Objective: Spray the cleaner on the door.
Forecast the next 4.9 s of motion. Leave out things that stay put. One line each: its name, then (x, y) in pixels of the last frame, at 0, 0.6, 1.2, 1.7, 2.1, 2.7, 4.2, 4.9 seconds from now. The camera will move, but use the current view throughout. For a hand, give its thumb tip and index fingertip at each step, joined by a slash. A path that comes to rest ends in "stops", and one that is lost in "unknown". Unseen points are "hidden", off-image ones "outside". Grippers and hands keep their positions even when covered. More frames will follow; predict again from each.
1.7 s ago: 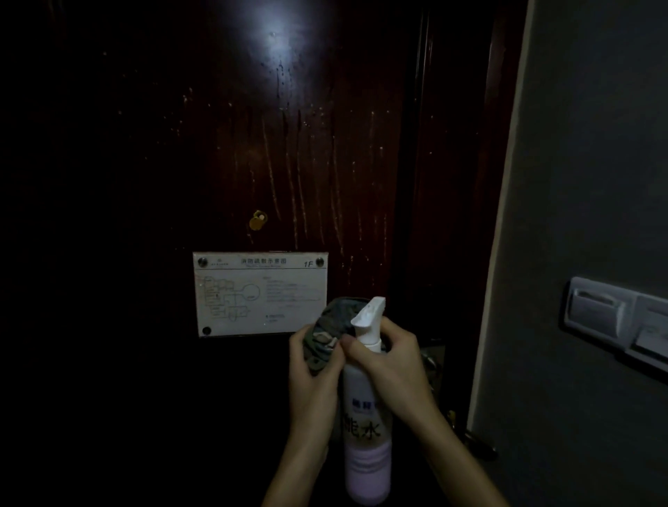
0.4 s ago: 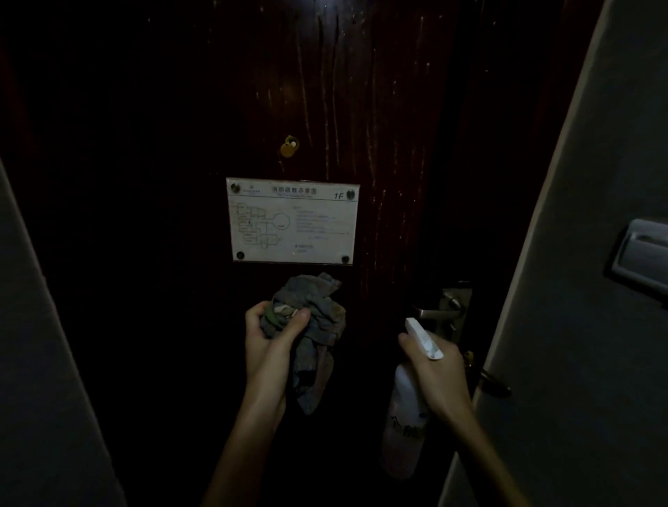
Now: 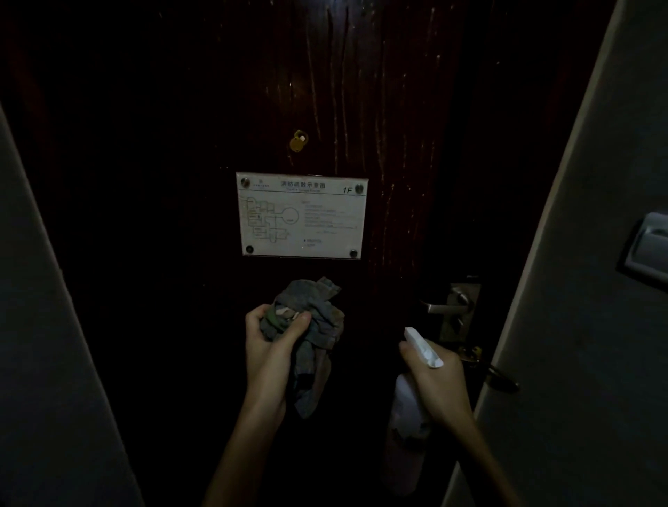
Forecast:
white spray bottle of pink cleaner: (409, 414) (412, 408) (433, 411) (452, 410) (450, 403) (439, 384) (442, 352) (436, 369)
gray-green patterned cloth: (306, 332) (310, 328) (327, 320) (342, 317) (345, 313) (336, 307) (346, 282) (341, 280)
left hand: (304, 310)/(279, 301) (309, 306)/(285, 296) (323, 299)/(303, 285) (340, 296)/(317, 281) (344, 291)/(319, 277) (333, 285)/(311, 271) (344, 262)/(320, 244) (336, 258)/(314, 243)
right hand: (406, 340)/(404, 364) (411, 338)/(413, 365) (441, 333)/(440, 357) (451, 337)/(460, 368) (444, 331)/(444, 351) (432, 316)/(430, 319) (458, 289)/(459, 315) (435, 294)/(432, 317)

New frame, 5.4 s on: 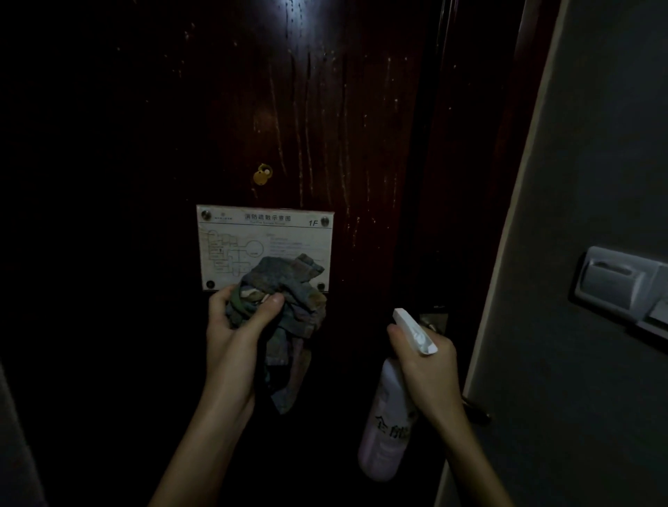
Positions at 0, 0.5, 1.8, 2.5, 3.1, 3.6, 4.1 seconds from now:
white spray bottle of pink cleaner: (394, 400) (393, 380) (406, 364) (410, 359) (419, 346) (414, 290) (398, 248)
gray-green patterned cloth: (282, 317) (283, 306) (284, 296) (289, 293) (304, 271) (264, 188) (240, 157)
left hand: (276, 296)/(253, 281) (276, 285)/(255, 270) (273, 269)/(245, 252) (283, 267)/(256, 252) (299, 244)/(275, 229) (259, 148)/(230, 134) (236, 117)/(210, 102)
right hand: (390, 326)/(392, 349) (396, 308)/(396, 318) (408, 293)/(415, 317) (415, 287)/(426, 316) (421, 273)/(424, 296) (403, 204)/(407, 224) (398, 159)/(400, 170)

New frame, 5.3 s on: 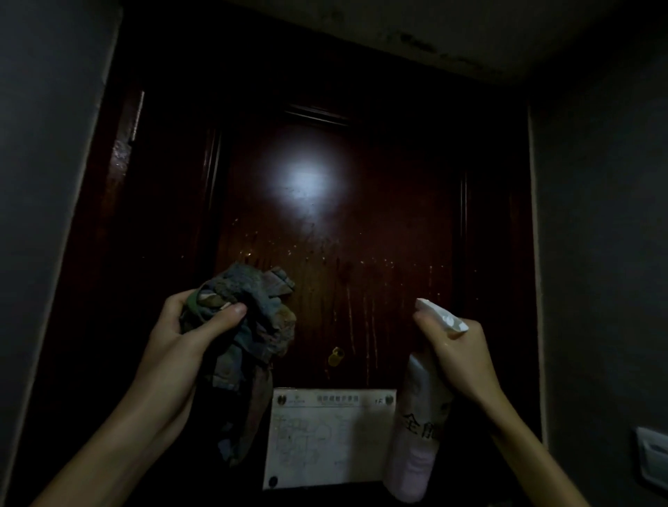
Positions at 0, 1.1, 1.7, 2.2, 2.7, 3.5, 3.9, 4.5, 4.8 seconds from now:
white spray bottle of pink cleaner: (423, 404) (410, 453) (420, 465) (437, 484) (470, 497) (403, 417) (347, 387) (319, 385) (315, 380)
gray-green patterned cloth: (242, 343) (229, 372) (248, 376) (294, 378) (345, 374) (250, 368) (142, 342) (94, 357) (88, 356)
left hand: (242, 307)/(224, 285) (230, 331)/(213, 311) (250, 332)/(230, 313) (294, 337)/(274, 316) (347, 337)/(322, 321) (256, 317)/(223, 300) (144, 287)/(119, 270) (88, 299)/(69, 282) (84, 302)/(67, 283)
right hand: (416, 311)/(409, 322) (392, 349)/(401, 356) (403, 366)/(405, 376) (419, 382)/(420, 389) (436, 395)/(447, 423) (399, 324)/(395, 335) (340, 293)/(340, 316) (314, 294)/(310, 304) (315, 293)/(312, 307)

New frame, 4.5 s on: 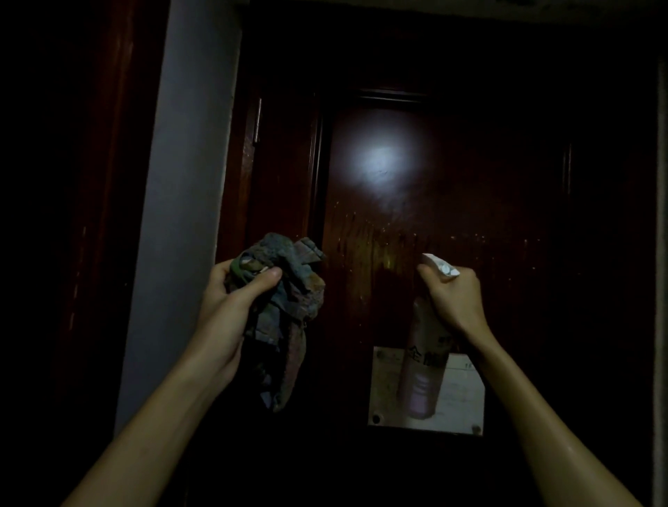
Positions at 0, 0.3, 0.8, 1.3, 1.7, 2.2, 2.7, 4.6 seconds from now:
white spray bottle of pink cleaner: (428, 340) (423, 337) (424, 350) (463, 345) (534, 347) (615, 347) outside (560, 435)
gray-green patterned cloth: (280, 305) (275, 305) (277, 307) (323, 303) (412, 302) (510, 313) (531, 354) (617, 499)
left hand: (276, 266)/(258, 255) (273, 268)/(255, 255) (275, 271)/(256, 258) (321, 271)/(303, 258) (411, 271)/(390, 260) (511, 282)/(486, 271) (536, 330)/(501, 314) outside/(590, 440)
right hand: (421, 265)/(416, 274) (421, 265)/(417, 276) (411, 275)/(409, 286) (457, 271)/(454, 281) (524, 275)/(524, 293) (608, 281)/(624, 306) (646, 400)/outside (547, 413)/(524, 417)

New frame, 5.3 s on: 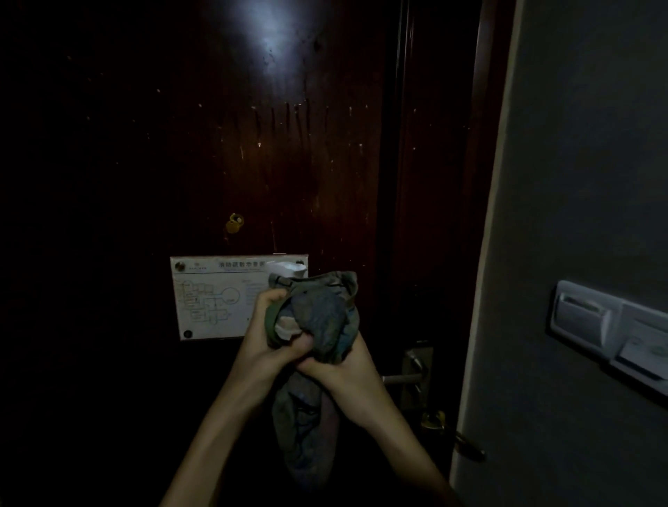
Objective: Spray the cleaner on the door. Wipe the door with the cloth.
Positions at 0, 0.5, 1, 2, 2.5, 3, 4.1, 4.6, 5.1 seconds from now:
white spray bottle of pink cleaner: (288, 272) (241, 262) (195, 253) (82, 334) outside outside outside outside outside
gray-green patterned cloth: (312, 350) (277, 338) (243, 327) (207, 280) (13, 166) outside outside outside (16, 325)

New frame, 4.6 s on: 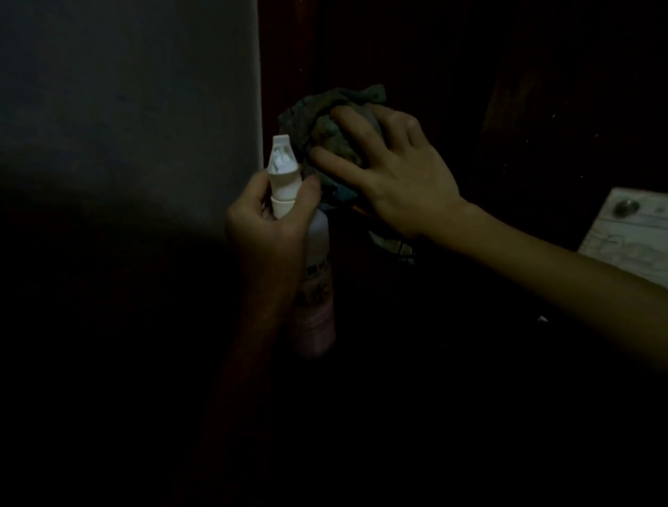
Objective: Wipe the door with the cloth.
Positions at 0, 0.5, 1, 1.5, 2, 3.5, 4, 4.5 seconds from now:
white spray bottle of pink cleaner: (307, 256) (319, 341) (301, 413) (312, 384) (345, 130) (286, 389) (304, 176) outside
gray-green patterned cloth: (336, 146) (330, 245) (345, 180) (368, 84) outside (335, 342) (357, 68) outside
left hand: (312, 175)/(305, 180) (314, 274)/(322, 283) (295, 346)/(302, 345) (322, 323)/(317, 314) outside (298, 304)/(294, 309) (320, 34)/(327, 30) outside
right hand: (345, 192)/(321, 137) (345, 274)/(325, 243) (313, 445)/(320, 392) (354, 394)/(380, 348) (413, 27)/outside (341, 382)/(313, 369) (365, 116)/(325, 65) outside

